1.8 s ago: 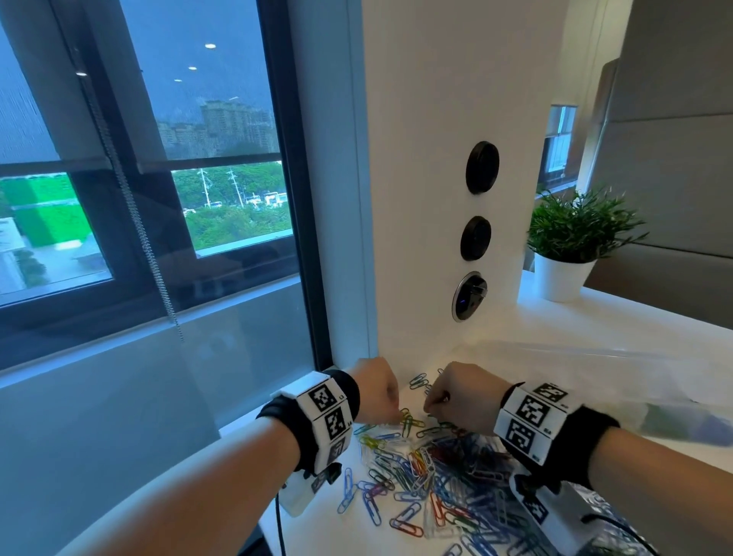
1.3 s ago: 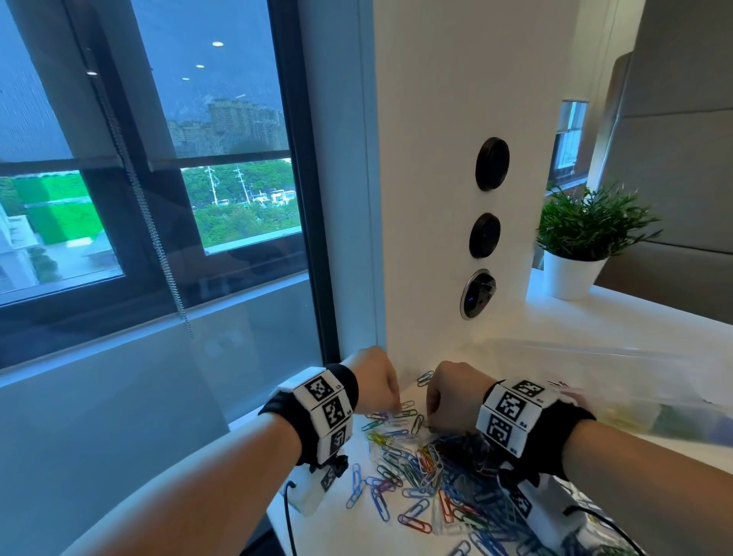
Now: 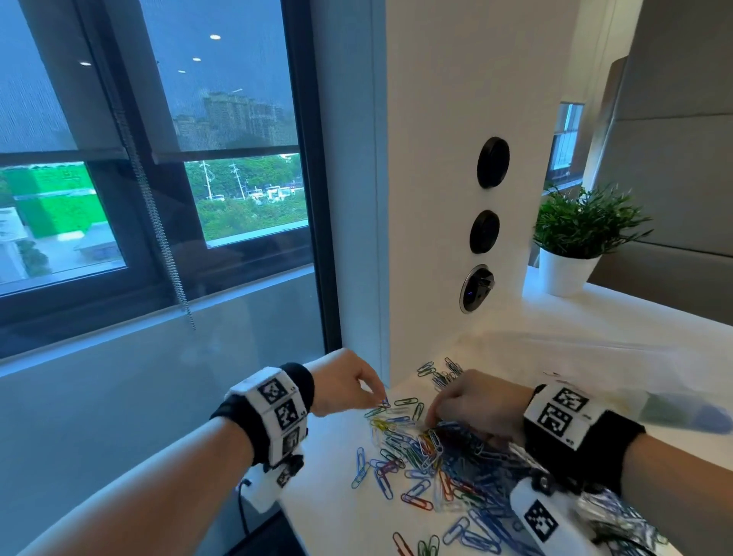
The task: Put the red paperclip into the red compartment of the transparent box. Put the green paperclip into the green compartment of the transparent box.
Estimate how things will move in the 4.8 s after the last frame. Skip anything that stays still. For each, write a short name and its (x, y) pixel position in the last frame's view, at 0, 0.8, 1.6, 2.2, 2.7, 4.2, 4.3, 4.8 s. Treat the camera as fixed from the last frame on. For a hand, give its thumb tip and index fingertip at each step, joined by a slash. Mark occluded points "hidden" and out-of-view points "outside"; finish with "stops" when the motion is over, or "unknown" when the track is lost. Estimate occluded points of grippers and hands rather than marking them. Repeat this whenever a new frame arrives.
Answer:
bunch of yellow paperclips: (384, 404) hidden (396, 391) (491, 391) (486, 392) (586, 344) (591, 345) (586, 355)
bunch of yellow paperclips: hidden hidden hidden (602, 425) (631, 457) (605, 378) stops
left hand: (376, 390)/(383, 398) (385, 419)/(383, 420) (388, 399)/(382, 407) (487, 411)/(478, 414) (482, 414)/(475, 419) (586, 343)/(578, 359) (593, 345)/(580, 360) (596, 317)/(606, 339)
right hand: (438, 410)/(429, 425) (429, 442)/(430, 439) (477, 410)/(493, 405) (587, 413)/(620, 434) (606, 433)/(589, 431) (659, 336)/(634, 340) (666, 344)/(640, 347) (666, 383)/(691, 409)

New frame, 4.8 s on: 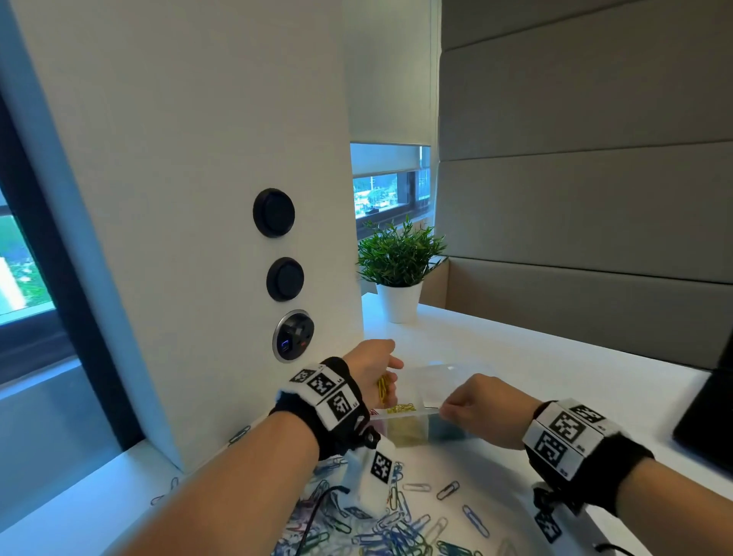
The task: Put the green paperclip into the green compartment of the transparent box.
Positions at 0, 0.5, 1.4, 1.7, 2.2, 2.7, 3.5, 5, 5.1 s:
bunch of yellow paperclips: (384, 389) (397, 402) hidden hidden hidden hidden hidden hidden hidden
left hand: (389, 349)/(398, 370) (399, 348)/(389, 365) (345, 537)/(354, 520) outside outside outside outside (476, 550)/outside outside
right hand: (442, 404)/(454, 427) (443, 406)/(445, 425) (459, 539)/(445, 526) outside/(462, 552) outside outside outside outside outside

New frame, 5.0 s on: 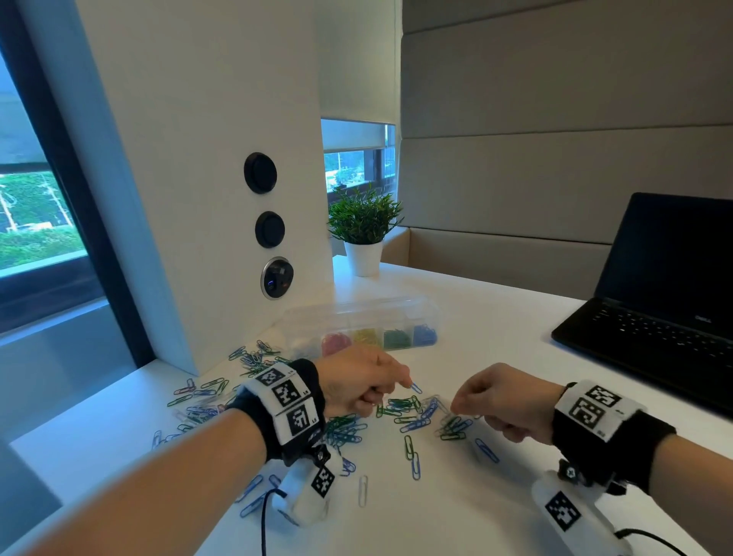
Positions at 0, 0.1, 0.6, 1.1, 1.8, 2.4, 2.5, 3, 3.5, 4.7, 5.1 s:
bunch of green paperclips: hidden hidden hidden (359, 355) (367, 360) (373, 365) (357, 358) hidden hidden (349, 356) (346, 351)
bunch of green paperclips: hidden hidden hidden (459, 378) hidden hidden hidden hidden (445, 368) hidden hidden
left hand: (408, 378)/(410, 392) (412, 393)/(410, 402) (404, 433)/(392, 439) (379, 346)/(370, 352) (401, 386)/(396, 387) (370, 370)/(361, 361) (364, 359)/(361, 356) (382, 373)/(368, 388) (378, 400)/(363, 404) (361, 346)/(354, 349) (377, 356)/(373, 371)
right hand: (455, 410)/(459, 419) (453, 414)/(455, 422) (455, 405)/(464, 413) (444, 373)/(451, 374) (427, 390)/(423, 396) (412, 406)/(416, 403) (414, 405)/(417, 405) (422, 410)/(425, 410) (440, 362)/(443, 357) (439, 373)/(446, 368) (417, 395)/(415, 404)

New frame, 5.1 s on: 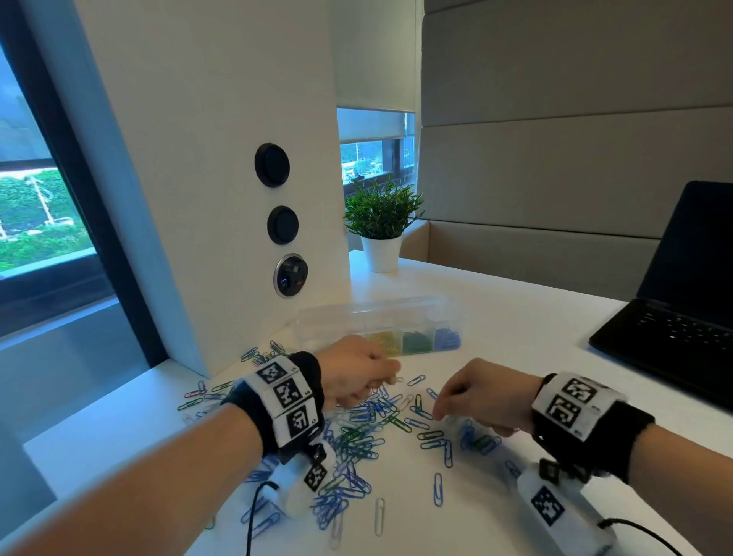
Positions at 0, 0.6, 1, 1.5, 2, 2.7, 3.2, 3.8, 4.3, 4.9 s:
bunch of green paperclips: (362, 360) (357, 352) (354, 346) (370, 368) hidden hidden hidden (377, 368) (389, 344) (398, 354)
bunch of green paperclips: hidden hidden (453, 362) hidden hidden hidden hidden (478, 395) hidden hidden
left hand: (396, 365)/(392, 382) (398, 415)/(388, 417) (360, 339)/(360, 340) (378, 350)/(375, 353) (395, 413)/(386, 409) (383, 407)/(374, 417) (397, 383)/(385, 394) (379, 358)/(372, 357) (388, 340)/(384, 346) (403, 347)/(403, 343)
right hand: (439, 409)/(437, 420) (445, 410)/(457, 421) (450, 345)/(455, 352) (411, 386)/(435, 398) (439, 381)/(453, 379) (472, 405)/(475, 421) (464, 442)/(465, 438) (467, 385)/(470, 391) (486, 405)/(492, 415) (501, 427)/(500, 430)

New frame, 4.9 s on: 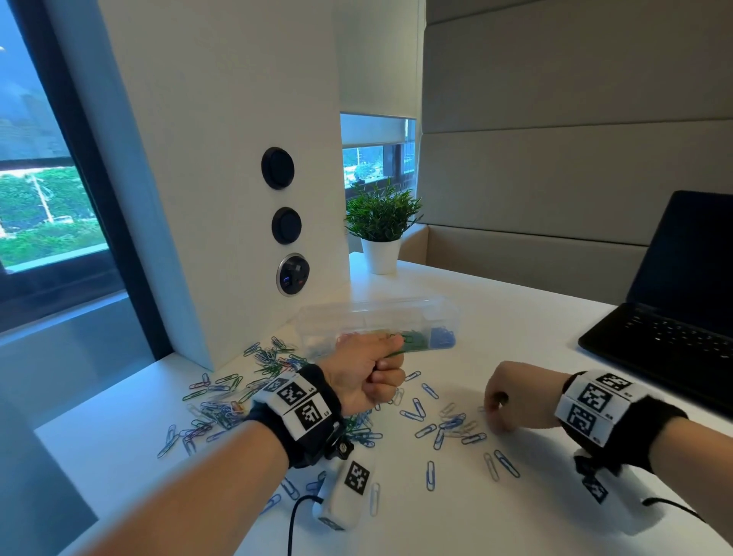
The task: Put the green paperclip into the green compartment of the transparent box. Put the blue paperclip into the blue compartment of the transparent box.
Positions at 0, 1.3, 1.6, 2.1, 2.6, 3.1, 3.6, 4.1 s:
bunch of green paperclips: (395, 349) (385, 289) (383, 294) (384, 295) (385, 297) (386, 298) (392, 299) (407, 328)
bunch of green paperclips: hidden (424, 293) (407, 322) stops
left hand: (400, 342)/(400, 338) (377, 295)/(375, 289) (375, 298)/(376, 300) (400, 303)/(399, 310) (401, 294)/(405, 304) (392, 279)/(395, 295) (391, 257)/(398, 293) (398, 251)/(403, 283)
right hand: (491, 419)/(490, 422) (423, 271)/(413, 289) (420, 290)/(412, 301) (431, 303)/(418, 306) (431, 306)/(421, 318) stops

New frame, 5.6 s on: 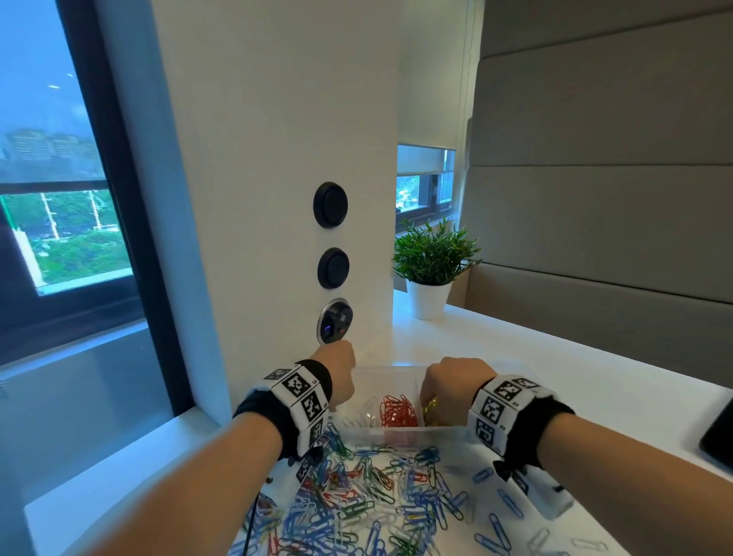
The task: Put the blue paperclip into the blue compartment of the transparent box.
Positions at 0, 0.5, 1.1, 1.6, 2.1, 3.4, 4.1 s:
blue paperclip: hidden hidden hidden (512, 504) (510, 502) (555, 508) hidden
left hand: (338, 377)/(346, 361) (338, 375)/(347, 362) (342, 372)/(348, 365) (373, 413)/(371, 395) (374, 439)/(369, 437) outside/(438, 554) (468, 545)/(461, 542)
right hand: (430, 411)/(419, 406) (428, 393)/(423, 396) (488, 384)/(486, 400) (495, 455)/(481, 452) (508, 490)/(494, 483) (546, 510)/(537, 506) (578, 520)/(559, 542)

